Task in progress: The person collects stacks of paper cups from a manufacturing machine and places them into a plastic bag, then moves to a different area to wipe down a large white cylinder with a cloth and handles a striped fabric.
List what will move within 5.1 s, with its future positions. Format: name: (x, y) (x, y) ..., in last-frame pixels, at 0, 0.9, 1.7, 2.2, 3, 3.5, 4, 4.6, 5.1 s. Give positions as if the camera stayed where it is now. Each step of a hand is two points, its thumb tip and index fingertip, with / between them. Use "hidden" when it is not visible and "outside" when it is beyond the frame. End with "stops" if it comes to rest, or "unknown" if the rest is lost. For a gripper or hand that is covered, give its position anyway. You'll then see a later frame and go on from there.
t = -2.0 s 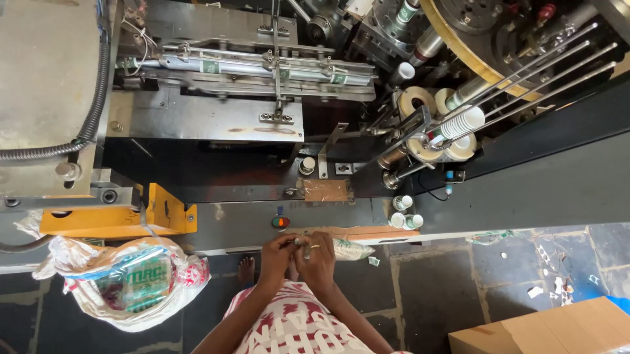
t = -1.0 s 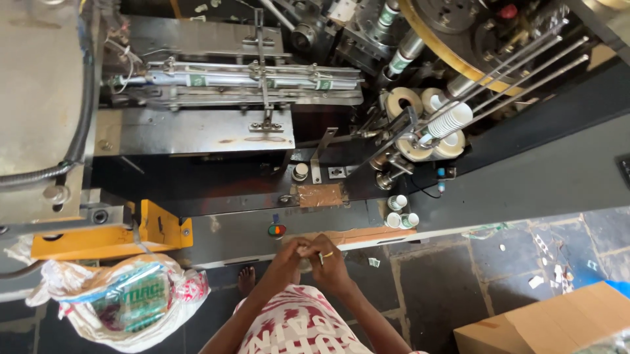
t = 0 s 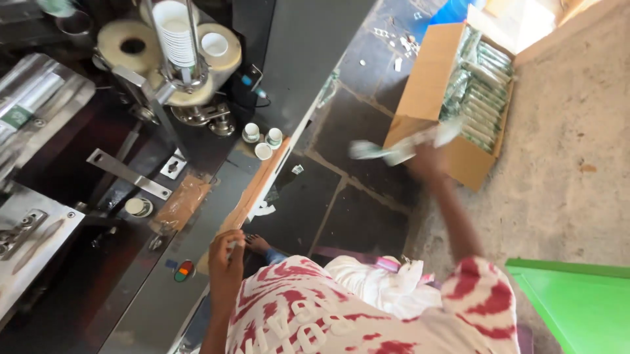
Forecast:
small stack of green paper cups: (139, 207) (139, 207) (139, 207) (139, 207) (139, 207) (139, 210) (151, 273) (195, 298) hidden
left hand: (242, 240)/(243, 235) (202, 280)/(200, 278) (181, 284)/(177, 286) (189, 289)/(187, 290) (195, 292)/(192, 294) (197, 312)/(195, 316) (163, 289)/(122, 285) (150, 314)/(132, 304) outside
right hand: (408, 156)/(412, 147) (339, 299)/(326, 277) (395, 108)/(387, 103) unknown

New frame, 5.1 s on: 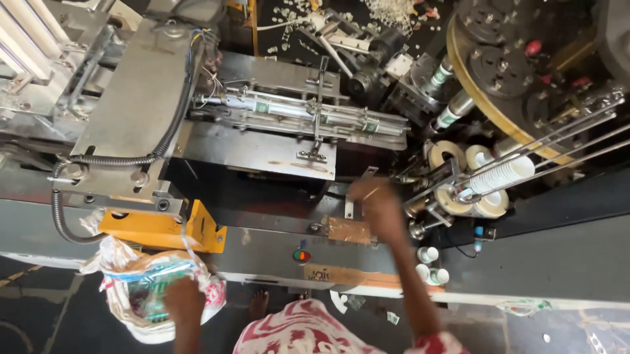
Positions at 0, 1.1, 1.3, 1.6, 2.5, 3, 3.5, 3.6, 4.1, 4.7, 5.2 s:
clear plastic sleeve with green print: hidden (288, 283) (324, 303) (296, 296) (311, 263) (367, 263) (340, 242) (351, 240) (320, 272) (320, 264) (304, 272)
long stack of paper cups: (499, 176) (499, 176) (499, 176) (499, 176) (499, 176) (499, 176) (499, 176) (499, 176) (499, 176) (499, 176) (513, 176)
left hand: (193, 286)/(190, 284) (257, 303)/(254, 304) (257, 286)/(260, 272) (281, 274)/(296, 245) (289, 254)/(287, 258) (322, 293)/(322, 288) (288, 254)/(287, 259) (313, 270)/(307, 272) (307, 245)/(312, 248) (308, 262)/(310, 250) (277, 270)/(294, 258)
right hand: (361, 195)/(356, 195) (313, 254)/(307, 257) (340, 251)/(337, 250) (313, 281)/(303, 271) (336, 259)/(341, 254) (388, 247)/(384, 247) (367, 258)/(368, 257) (331, 273)/(333, 277) (318, 283)/(321, 282) (331, 258)/(327, 252) (492, 194)/(541, 186)

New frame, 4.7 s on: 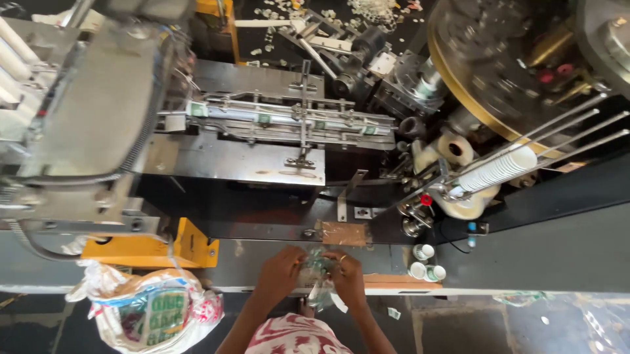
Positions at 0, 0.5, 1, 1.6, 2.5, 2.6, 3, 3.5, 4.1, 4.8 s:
clear plastic sleeve with green print: (316, 269) (301, 277) (288, 284) (299, 282) (285, 282) (285, 283) (289, 283) (312, 267) (271, 275) (287, 294)
long stack of paper cups: (495, 170) (502, 167) (422, 212) (338, 260) (350, 257) (350, 260) (373, 254) (390, 242) (307, 261) (275, 270)
short stack of paper cups: hidden hidden hidden (447, 187) (447, 187) (447, 187) (447, 187) (447, 187) (447, 187) (472, 177)
left hand: (304, 268)/(304, 256) (273, 278)/(290, 264) (278, 277)/(290, 263) (318, 285)/(306, 259) (326, 285)/(322, 256) (326, 285)/(323, 256) (329, 286)/(324, 258) (330, 282)/(322, 252) (309, 275)/(301, 248) (284, 284)/(273, 263)
right hand: (327, 262)/(322, 256) (483, 186)/(530, 175) unknown

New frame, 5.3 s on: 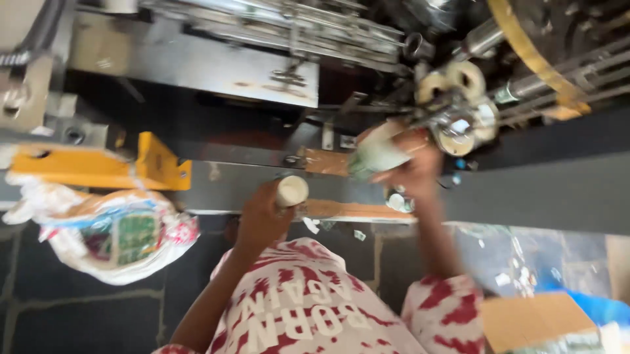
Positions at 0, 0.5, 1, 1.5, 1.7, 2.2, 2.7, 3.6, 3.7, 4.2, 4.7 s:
small stack of green paper cups: hidden hidden hidden outside (603, 76) (309, 182) hidden hidden hidden hidden hidden
clear plastic sleeve with green print: (259, 218) (241, 217) (252, 220) (263, 222) (277, 224) (291, 204) (294, 212) (305, 222) (306, 221) (290, 218) (294, 219)
long stack of paper cups: (290, 193) (282, 199) (277, 206) (259, 207) (274, 211) (292, 196) (306, 200) (318, 206) (316, 209) (297, 206) (301, 207)
short stack of paper cups: (379, 152) (298, 184) (289, 193) (270, 191) (288, 197) hidden hidden hidden hidden hidden hidden
left hand: (292, 206)/(284, 181) (296, 211)/(279, 185) (284, 219)/(270, 192) (269, 220)/(255, 194) (282, 221)/(272, 197) (310, 202)/(303, 177) (301, 207)/(292, 172) (324, 213)/(328, 166) (323, 212)/(327, 167) (311, 207)/(314, 164) (315, 210)/(314, 168)
right hand: (387, 165)/(414, 136) (310, 197)/(304, 186) (516, 138)/(542, 142) outside (569, 107)/(623, 102) (311, 206)/(307, 189) (321, 199)/(319, 187) (347, 190)/(345, 173) (343, 195)/(340, 177) (471, 121)/(506, 105) (464, 121)/(495, 109)

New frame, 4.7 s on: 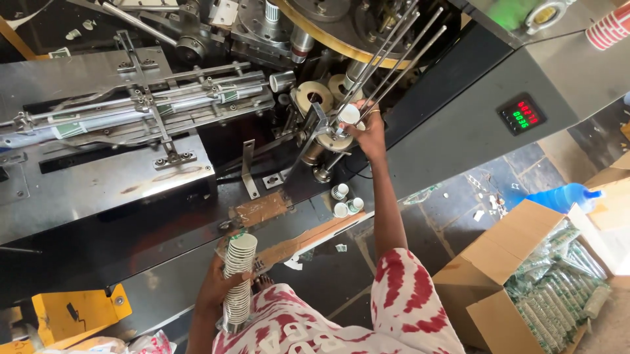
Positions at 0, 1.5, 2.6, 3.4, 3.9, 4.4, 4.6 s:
clear plastic sleeve with green print: (236, 295) (237, 300) (251, 272) (260, 300) (265, 304) stops
long stack of paper cups: (238, 278) (239, 281) (251, 269) (253, 300) (258, 303) stops
short stack of green-striped paper cups: (348, 116) (349, 115) (270, 193) (276, 220) (262, 257) (279, 231) (277, 232)
left hand: (250, 275)/(235, 234) (254, 281)/(239, 237) (256, 289)/(250, 248) (258, 319)/(260, 286) stops
right hand: (341, 125)/(357, 105) (342, 125)/(357, 105) (288, 182)/(272, 180) (294, 215)/(283, 212) (286, 255)/(267, 240) (295, 233)/(276, 218) (296, 232)/(274, 225)

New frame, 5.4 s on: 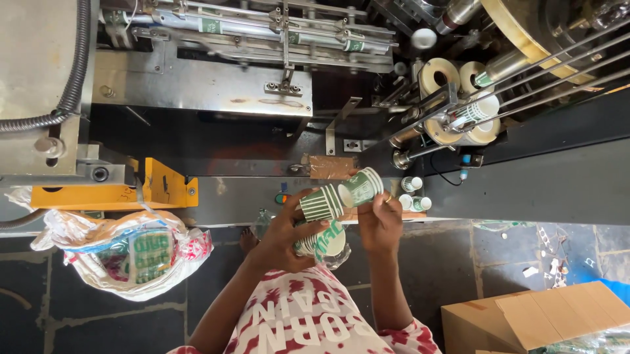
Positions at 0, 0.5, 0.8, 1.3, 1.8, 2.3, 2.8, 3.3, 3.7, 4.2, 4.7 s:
clear plastic sleeve with green print: (325, 244) (328, 231) (316, 225) (249, 220) (304, 210) (323, 214) (271, 212) (309, 225) (340, 261) (329, 235) (334, 210)
long stack of paper cups: (319, 242) (323, 229) (316, 223) (249, 220) (304, 210) (305, 219) (261, 210) (309, 228) (340, 261) (329, 235) (337, 210)
short stack of green-striped paper cups: (343, 195) (370, 178) (335, 206) hidden hidden hidden hidden hidden hidden hidden hidden
left hand: (316, 256)/(328, 226) (326, 254)/(336, 207) (326, 246)/(322, 193) (344, 232)/(351, 229) (309, 239)/(303, 196) (311, 235)/(311, 216) (308, 221)/(305, 203) (306, 196)/(302, 196) (321, 209)/(326, 202) (308, 207)/(314, 191) (299, 197)/(298, 191)
right hand: (380, 195)/(364, 186) (381, 187)/(378, 170) (334, 232)/(336, 212) (297, 244)/(294, 229) (302, 224)/(299, 211) (401, 202)/(398, 200) (332, 233)/(327, 218) (327, 206)/(328, 211) (335, 194)/(328, 198) (320, 201)/(320, 191) (302, 210)/(308, 194)

